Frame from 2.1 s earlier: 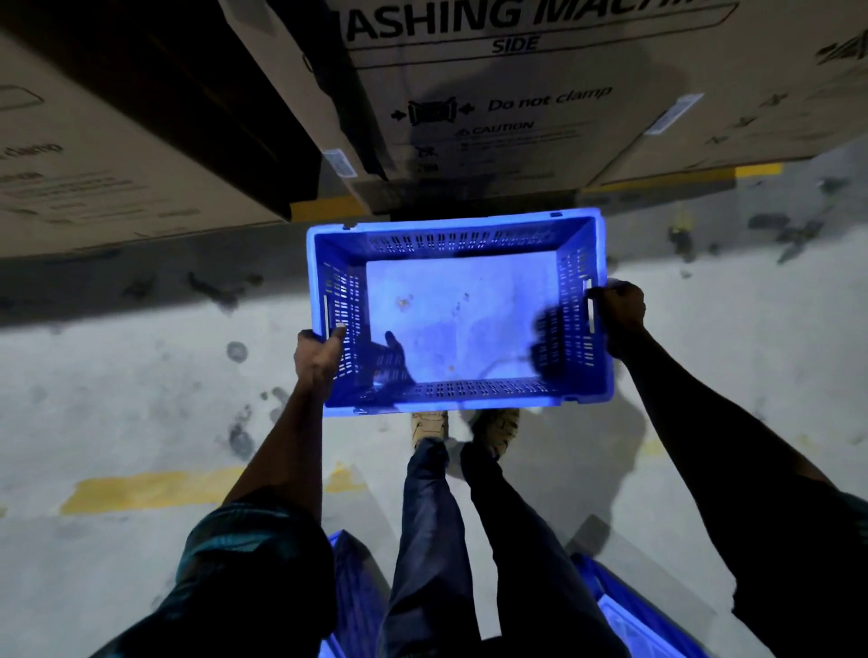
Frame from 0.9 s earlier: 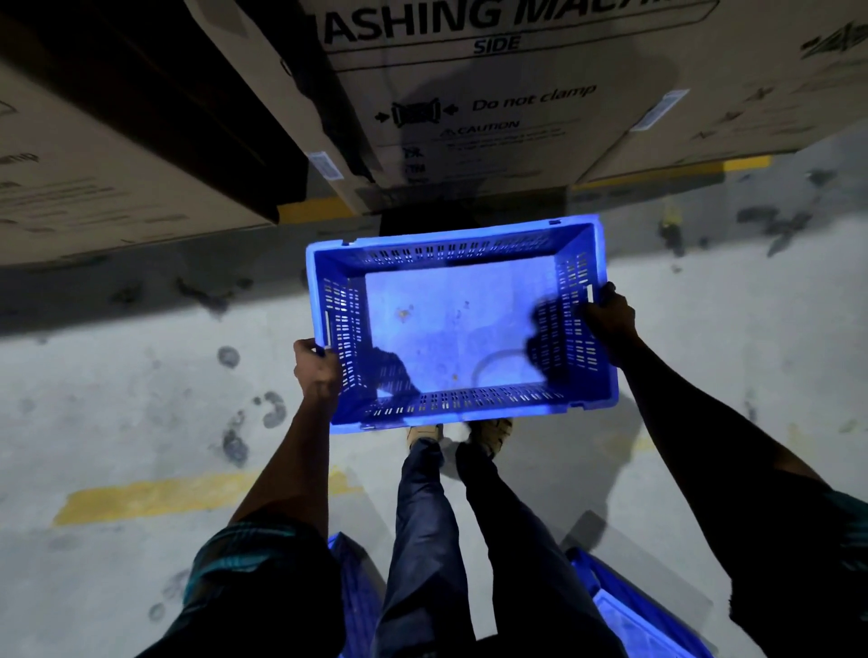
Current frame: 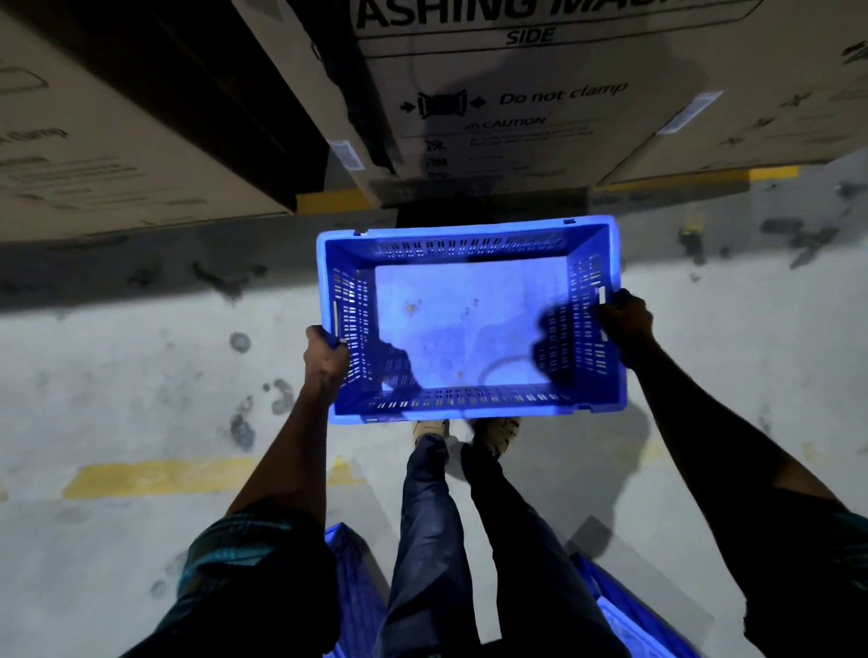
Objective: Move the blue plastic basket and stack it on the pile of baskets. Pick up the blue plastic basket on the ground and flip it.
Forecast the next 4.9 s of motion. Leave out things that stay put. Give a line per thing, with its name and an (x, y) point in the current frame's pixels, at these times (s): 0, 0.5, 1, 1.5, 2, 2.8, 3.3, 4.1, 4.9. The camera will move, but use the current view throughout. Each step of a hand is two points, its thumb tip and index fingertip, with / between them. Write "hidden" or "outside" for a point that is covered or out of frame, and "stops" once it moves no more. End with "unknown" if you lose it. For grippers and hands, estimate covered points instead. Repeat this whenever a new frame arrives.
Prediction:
blue plastic basket with solid bottom: (471, 320) (479, 321) (472, 321) (451, 333) (433, 357) (456, 190) stops
blue plastic basket with slotted bottom: (354, 590) (354, 590) (354, 590) (354, 590) (354, 590) (354, 590) (354, 590) outside (354, 646)
left hand: (339, 346)/(331, 339) (353, 344)/(339, 335) (349, 396)/(334, 404) (359, 428)/(356, 419) (357, 450)/(340, 417) outside outside outside outside
right hand: (593, 312)/(599, 307) (568, 338)/(623, 310) (436, 414)/(446, 384) (417, 433)/(410, 406) (397, 452)/(402, 414) outside/(358, 656) outside outside outside/(275, 628)

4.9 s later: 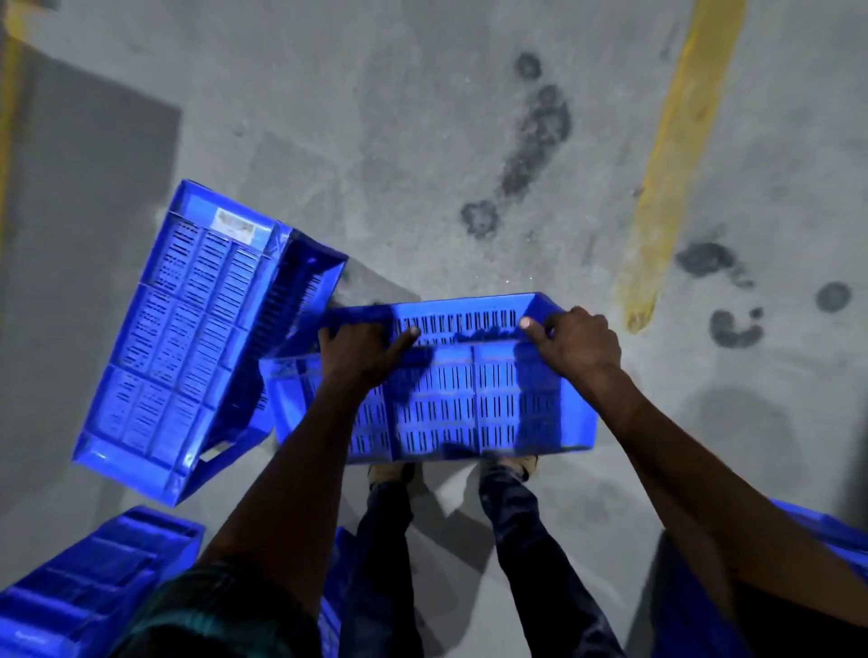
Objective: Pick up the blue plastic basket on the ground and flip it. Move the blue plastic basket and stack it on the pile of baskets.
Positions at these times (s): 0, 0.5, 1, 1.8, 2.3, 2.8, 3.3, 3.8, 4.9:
blue plastic basket with slotted bottom: (431, 383) (436, 419) (446, 413) (460, 403) (453, 398) (441, 419) (511, 464) outside outside
left hand: (414, 330)/(382, 355) (472, 496)/(440, 482) (354, 413)/(323, 397) (330, 399)/(318, 435) (244, 454)/(225, 467) outside unknown
right hand: (522, 326)/(551, 329) (562, 439)/(574, 421) (555, 406)/(572, 406) (574, 390)/(585, 393) (665, 443)/(663, 437) unknown

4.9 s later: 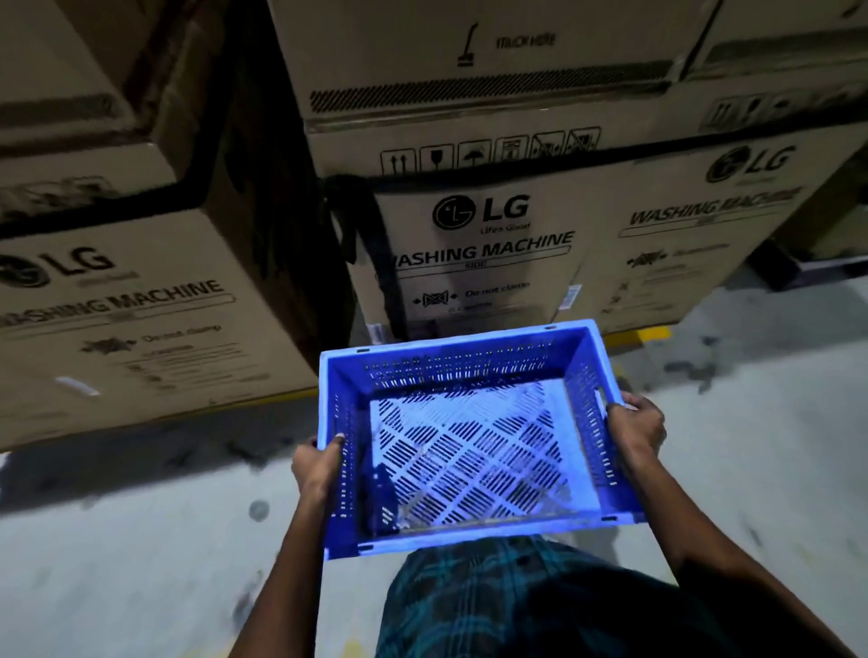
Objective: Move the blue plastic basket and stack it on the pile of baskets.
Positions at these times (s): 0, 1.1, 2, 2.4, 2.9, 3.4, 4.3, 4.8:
blue plastic basket with slotted bottom: (475, 441) (479, 409) (474, 401) (474, 399) (477, 400) (478, 401) (467, 397) (467, 409)
left hand: (343, 434)/(339, 441) (378, 404)/(370, 418) (371, 415)/(363, 416) (371, 447)/(359, 456) (377, 459)/(367, 465) (376, 455)/(367, 463) (422, 475)/(418, 466) (517, 494)/(513, 478)
right hand: (614, 402)/(621, 397) (583, 379)/(582, 378) (596, 416)/(603, 407) (597, 422)/(603, 419) (613, 432)/(609, 422) (604, 441)/(616, 426) (525, 466)/(525, 430) (612, 558)/(615, 526)

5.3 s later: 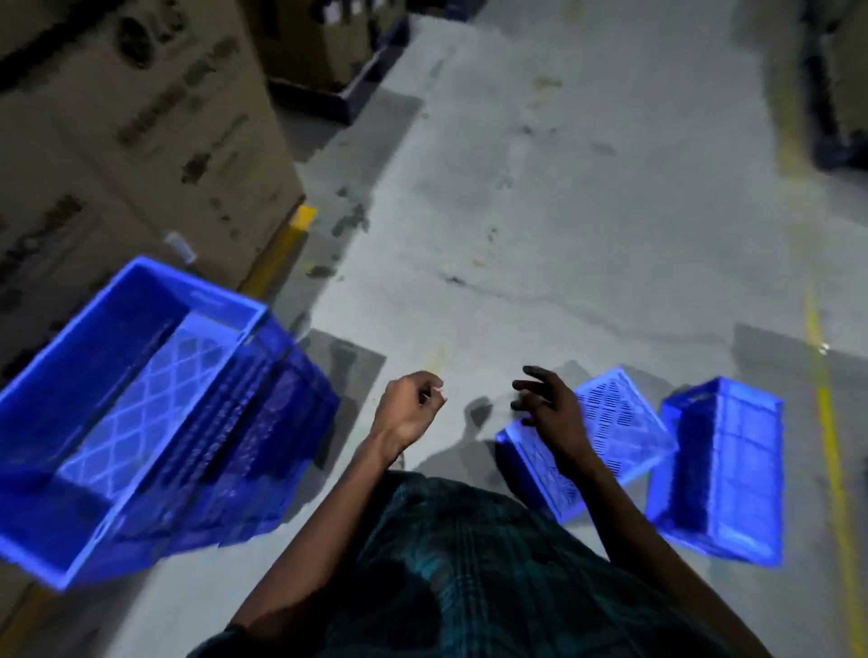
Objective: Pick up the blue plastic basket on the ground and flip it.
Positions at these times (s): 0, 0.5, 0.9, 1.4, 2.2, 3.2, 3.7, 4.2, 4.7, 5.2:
blue plastic basket with slotted bottom: (597, 441) (597, 441) (597, 441) (606, 435) (623, 414) (649, 404) (667, 395) (676, 392) (651, 388) (613, 331)
left hand: (441, 395)/(443, 390) (602, 388)/(596, 387) (616, 399)/(609, 397) (552, 424)/(539, 413) (580, 389)/(559, 390) (649, 367)/(630, 342) (648, 372)/(643, 351) (618, 370)/(605, 348) (576, 370)/(546, 352) (510, 323)/(470, 309)
right hand: (526, 395)/(525, 373) (699, 478)/(706, 464) (686, 491)/(685, 479) (602, 479)/(602, 485) (633, 468)/(635, 473) (704, 438)/(717, 448) (640, 416)/(655, 409) (653, 395)/(658, 388) (699, 384)/(701, 406) (732, 335)/(727, 376)

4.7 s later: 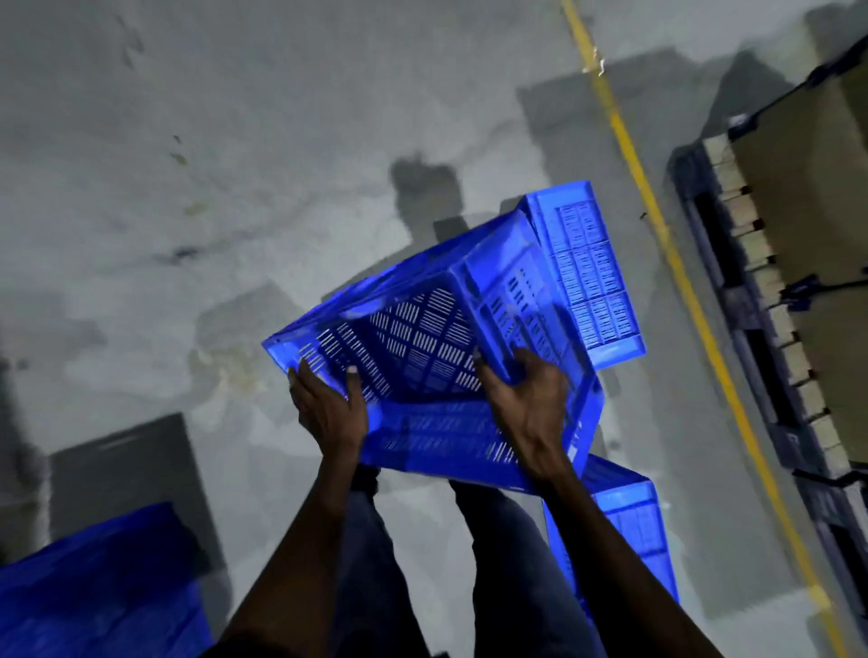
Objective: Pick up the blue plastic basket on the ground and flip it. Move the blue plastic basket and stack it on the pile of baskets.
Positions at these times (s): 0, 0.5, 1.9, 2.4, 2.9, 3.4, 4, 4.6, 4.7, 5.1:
blue plastic basket with slotted bottom: (441, 360) (307, 403) outside outside outside outside outside outside outside outside
left hand: (349, 373)/(301, 369) (177, 441)/(105, 450) outside unknown
right hand: (483, 358)/(502, 379) (452, 420)/(493, 462) outside unknown

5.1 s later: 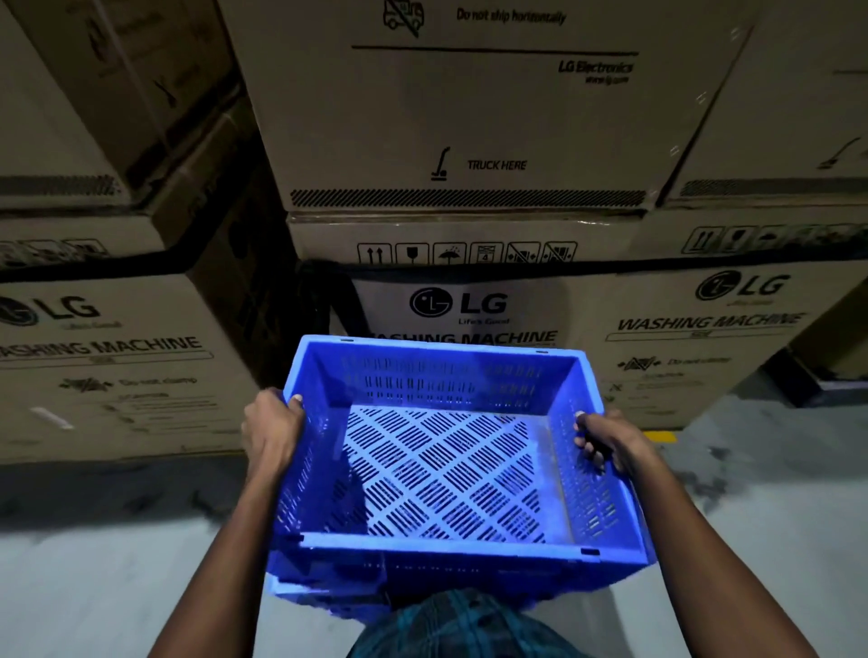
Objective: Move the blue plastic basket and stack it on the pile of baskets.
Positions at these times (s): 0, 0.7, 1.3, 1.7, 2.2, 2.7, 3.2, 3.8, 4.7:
blue plastic basket with slotted bottom: (450, 459) (443, 465) (439, 466) (436, 462) (430, 463) (423, 473) (431, 476) (423, 489) (357, 497)
left hand: (295, 395)/(288, 403) (290, 413)/(280, 421) (290, 425)/(274, 426) (353, 468)/(336, 447) (407, 577)/(398, 528) (409, 573)/(394, 544) (399, 581)/(393, 564) (379, 565)/(364, 577) outside
right hand: (582, 418)/(581, 432) (576, 422)/(574, 437) (578, 425)/(598, 424) (530, 474)/(543, 451) (463, 576)/(475, 542) (480, 578)/(489, 553) (490, 567)/(493, 535) (491, 561)/(487, 544) outside

